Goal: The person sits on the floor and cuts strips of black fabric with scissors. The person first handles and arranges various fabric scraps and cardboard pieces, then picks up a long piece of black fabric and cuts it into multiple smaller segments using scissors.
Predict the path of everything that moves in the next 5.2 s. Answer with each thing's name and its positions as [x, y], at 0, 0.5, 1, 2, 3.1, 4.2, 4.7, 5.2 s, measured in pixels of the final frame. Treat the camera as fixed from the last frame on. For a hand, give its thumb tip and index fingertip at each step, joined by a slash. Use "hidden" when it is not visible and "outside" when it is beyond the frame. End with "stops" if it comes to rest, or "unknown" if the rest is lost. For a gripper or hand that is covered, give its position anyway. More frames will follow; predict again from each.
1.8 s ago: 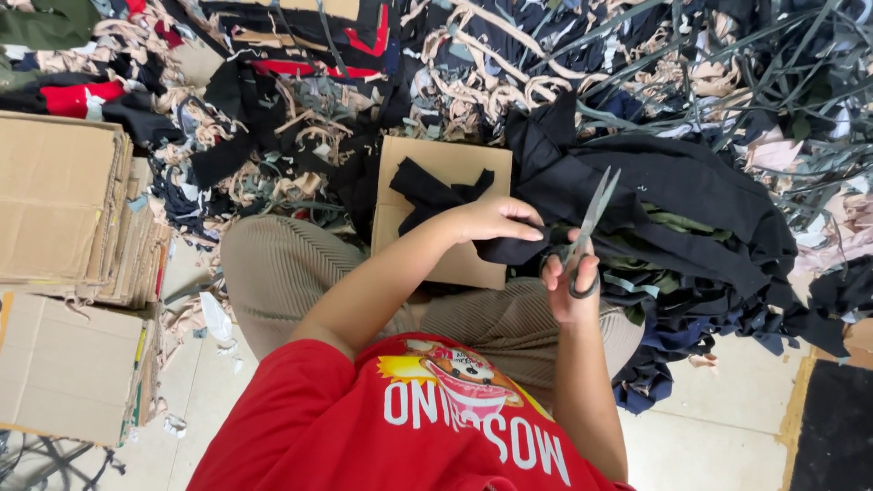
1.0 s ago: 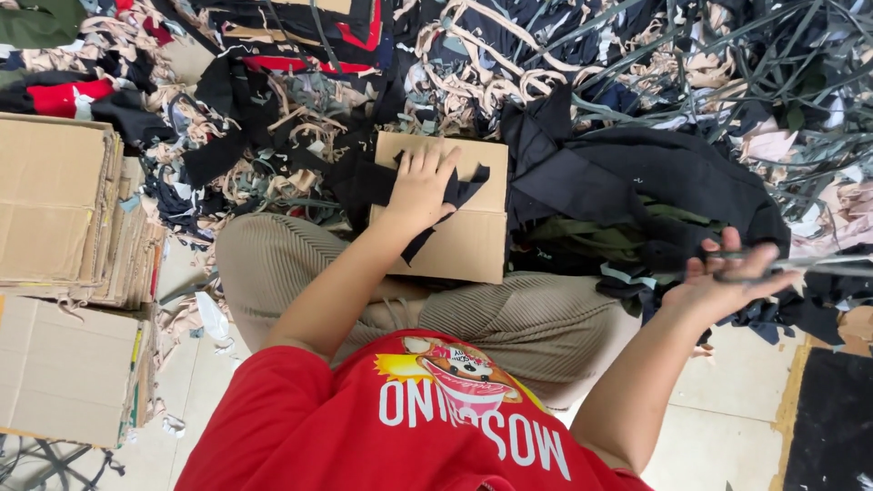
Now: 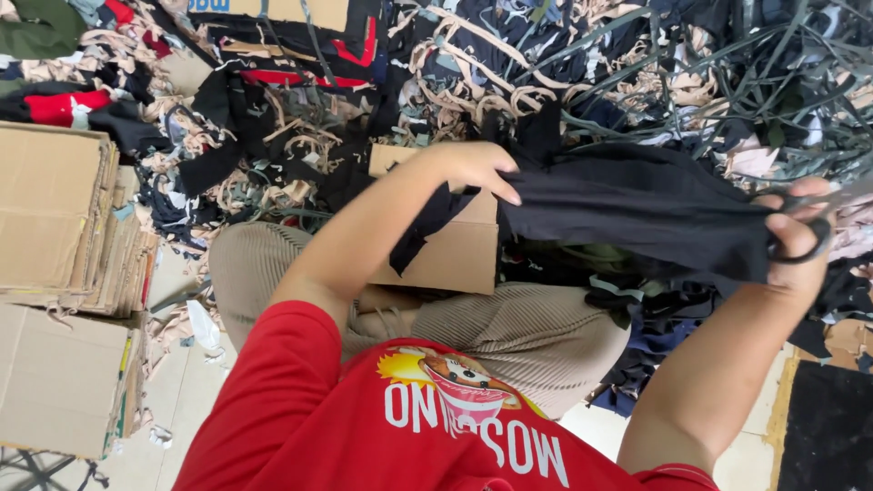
black-handled metal scissors: [816, 218] [742, 146] [688, 159] [506, 230] [511, 223] [514, 229] [520, 239] [519, 237]
long black fabric strip: [634, 207] [553, 182] [522, 171] [535, 171] [560, 181] [568, 191] [563, 199] [555, 198]
left hand: [520, 202]/[494, 190] [401, 184]/[376, 169] [373, 137]/[372, 151] [486, 191]/[485, 206] [508, 206]/[503, 218] [504, 194]/[495, 148] [519, 208]/[513, 193] [513, 221]/[507, 195]
right hand: [769, 215]/[795, 196] [698, 161]/[715, 151] [664, 169]/[685, 162] [500, 227]/[498, 248] [503, 222]/[496, 240] [498, 248]/[496, 246] [507, 260]/[499, 254] [510, 262]/[496, 254]

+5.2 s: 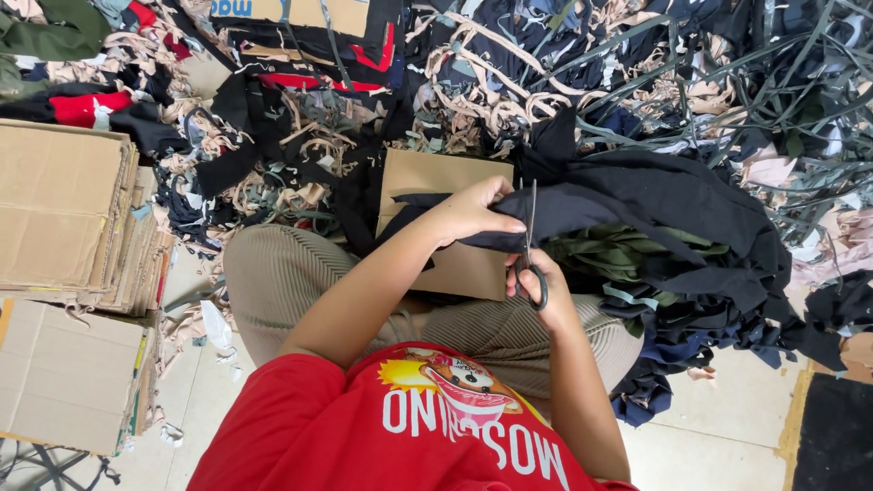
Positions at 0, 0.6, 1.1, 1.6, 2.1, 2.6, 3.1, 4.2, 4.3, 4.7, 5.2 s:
black-handled metal scissors: [529, 245] [539, 250] [534, 249] [558, 230] [597, 214] [555, 178] [565, 173] [529, 216] [530, 218] [539, 221] [538, 223]
long black fabric strip: [566, 209] [577, 223] [575, 219] [533, 236] [492, 212] [457, 187] [448, 181] [497, 212] [497, 213] [499, 226] [502, 228]
left hand: [523, 230]/[518, 203] [545, 284]/[532, 268] [524, 264]/[514, 249] [520, 236]/[534, 225] [434, 195]/[434, 182] [373, 169]/[371, 159] [525, 201]/[531, 181] [527, 200]/[524, 197] [526, 199]/[523, 194] [529, 216]/[534, 209] [535, 222]/[527, 217]
right hand: [519, 271]/[506, 262] [556, 283]/[525, 254] [531, 275]/[522, 268] [549, 254]/[536, 248] [563, 233]/[582, 218] [540, 208]/[552, 188] [545, 199]/[559, 181] [520, 237]/[512, 231] [527, 239]/[514, 232] [553, 249]/[532, 225] [550, 253]/[529, 229]

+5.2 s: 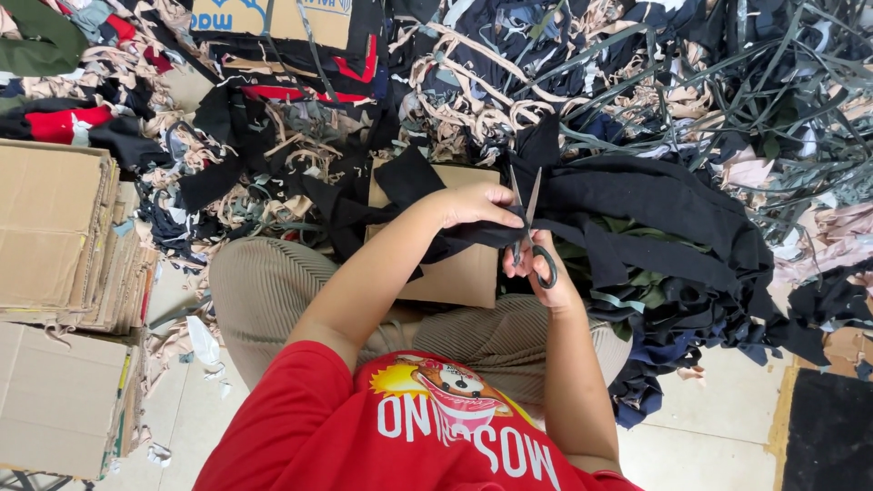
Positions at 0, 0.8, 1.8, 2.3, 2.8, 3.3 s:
black-handled metal scissors: [527, 229] [626, 241] [708, 143] [792, 197] [567, 184] [548, 189]
long black fabric strip: [491, 235] [521, 207] [482, 206] [469, 206] [443, 204] [411, 197]
left hand: [524, 228]/[516, 223] [457, 177]/[461, 169] [387, 187]/[395, 184] [377, 165]/[393, 164] [319, 169]/[326, 165] [279, 156]/[294, 153]
right hand: [540, 258]/[518, 235] [594, 256]/[625, 231] [634, 154]/[662, 149] [737, 209]/[781, 216] [560, 218]/[575, 204] [524, 199]/[535, 191]

